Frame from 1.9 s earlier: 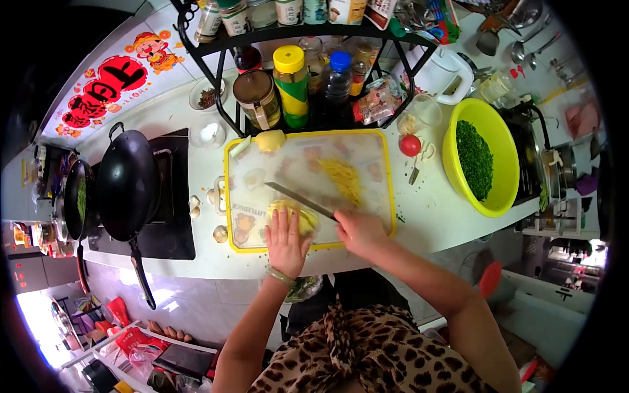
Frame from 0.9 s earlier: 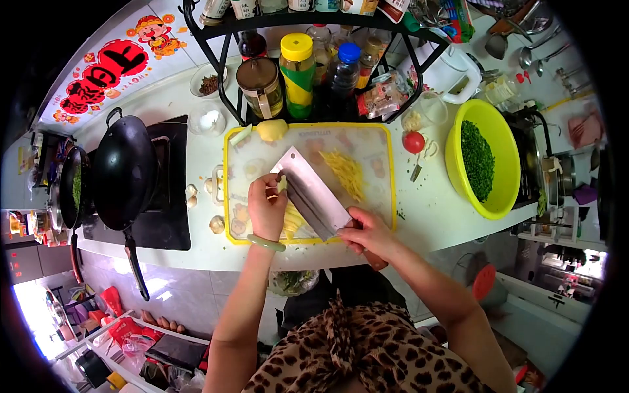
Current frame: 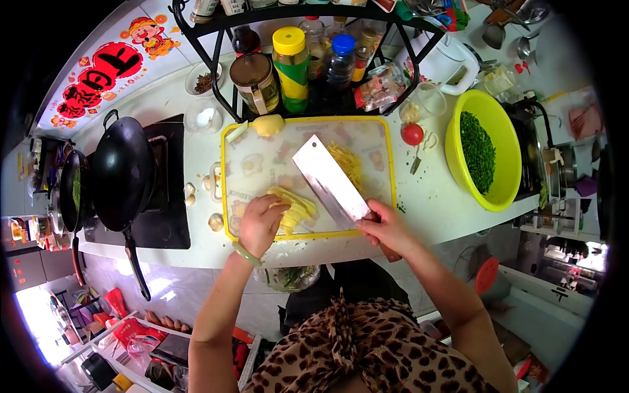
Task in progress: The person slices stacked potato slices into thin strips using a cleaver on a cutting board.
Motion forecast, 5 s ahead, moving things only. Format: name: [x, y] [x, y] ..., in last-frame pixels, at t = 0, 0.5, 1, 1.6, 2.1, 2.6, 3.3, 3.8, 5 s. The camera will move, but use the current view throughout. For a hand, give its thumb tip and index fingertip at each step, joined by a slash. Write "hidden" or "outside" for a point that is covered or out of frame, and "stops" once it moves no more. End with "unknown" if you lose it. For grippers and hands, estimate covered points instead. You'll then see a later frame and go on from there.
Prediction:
steel cleaver: [332, 183] [296, 190] [309, 180] [312, 180] [315, 183] [311, 184] [307, 180] [303, 188] [296, 183]
left hand: [270, 201]/[277, 193] [300, 209]/[261, 181] [268, 219]/[253, 201] [271, 213]/[264, 209] [275, 216]/[265, 210] [278, 213]/[266, 200] [275, 224]/[268, 209] [275, 213]/[273, 205] [284, 202]/[279, 183]
right hand: [348, 209]/[349, 205] [323, 206]/[323, 197] [331, 198]/[329, 186] [335, 203]/[333, 189] [337, 205]/[336, 192] [335, 203]/[332, 193] [331, 200]/[327, 186] [326, 205]/[323, 191] [325, 195]/[329, 190]

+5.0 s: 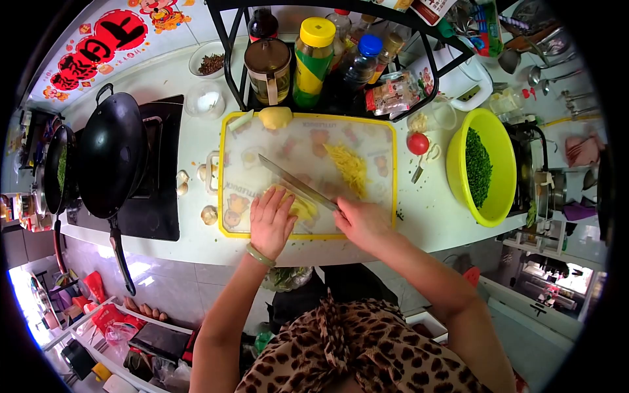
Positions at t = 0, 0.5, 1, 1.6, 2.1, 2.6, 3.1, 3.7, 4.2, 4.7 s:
steel cleaver: [300, 184] [298, 192] [287, 181] [287, 178] [283, 184] [291, 189] [295, 190] [292, 189] [286, 176] [283, 181]
right hand: [330, 199]/[334, 195] [328, 205]/[336, 202] [313, 191]/[321, 189] [309, 188]/[317, 185] [307, 198]/[315, 196] [319, 199]/[327, 196] [322, 197]/[329, 194] [320, 195]/[328, 193] [311, 185]/[318, 183] [310, 196]/[316, 195]

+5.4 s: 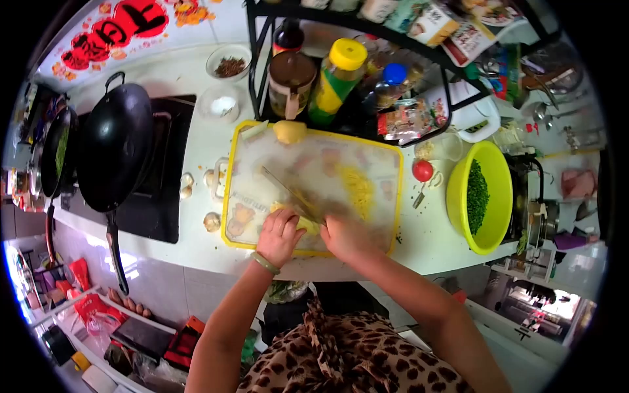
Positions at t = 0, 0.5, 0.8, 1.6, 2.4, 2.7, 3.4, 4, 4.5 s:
steel cleaver: [291, 195] [301, 210] [288, 189] [306, 215] [302, 210] [303, 215] [305, 214] [291, 194] [304, 210]
right hand: [314, 214]/[322, 213] [329, 221]/[336, 221] [314, 204]/[319, 202] [332, 226]/[343, 224] [329, 218]/[341, 218] [332, 227]/[339, 225] [331, 223]/[341, 222] [314, 208]/[323, 208] [332, 220]/[342, 220]

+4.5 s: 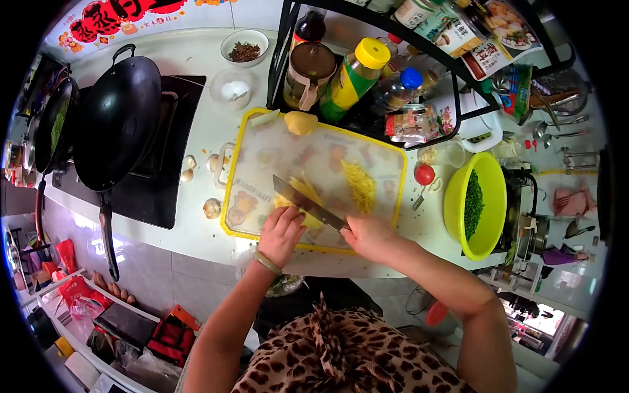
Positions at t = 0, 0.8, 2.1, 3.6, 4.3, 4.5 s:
steel cleaver: [309, 204] [301, 192] [308, 205] [313, 209] [302, 199] [307, 208]
right hand: [336, 216]/[345, 216] [328, 205]/[336, 206] [332, 215]/[342, 216] [337, 221]/[350, 220] [326, 208]/[337, 208] [331, 220]/[342, 219]

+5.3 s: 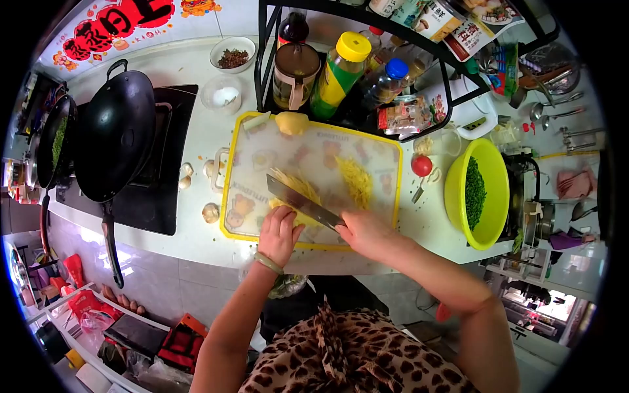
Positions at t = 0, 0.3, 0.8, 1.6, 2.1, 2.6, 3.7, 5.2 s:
steel cleaver: [304, 202] [304, 206] [288, 191] [304, 209] [287, 192] [303, 205] stops
right hand: [330, 212]/[340, 213] [330, 215]/[340, 214] [311, 200]/[320, 198] [331, 219]/[343, 217] [310, 201]/[320, 200] [327, 214]/[337, 212] [328, 216]/[340, 214] [324, 217]/[335, 215]

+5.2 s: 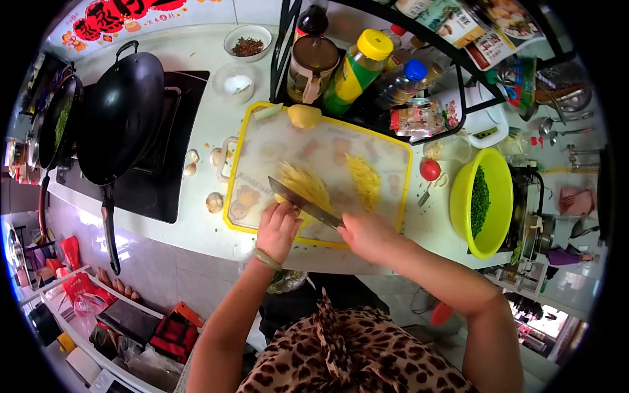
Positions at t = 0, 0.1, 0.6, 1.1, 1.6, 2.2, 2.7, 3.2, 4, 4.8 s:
steel cleaver: [306, 203] [298, 201] [301, 197] [290, 199] [300, 199] [286, 193] [302, 203] [283, 193] [293, 199] [299, 202]
right hand: [330, 215]/[341, 214] [324, 213]/[335, 214] [325, 205]/[337, 205] [316, 213]/[327, 212] [324, 206]/[335, 204] [308, 208]/[316, 206] [326, 213]/[337, 211] [305, 208]/[315, 208] [317, 211]/[327, 210] [321, 213]/[331, 210]

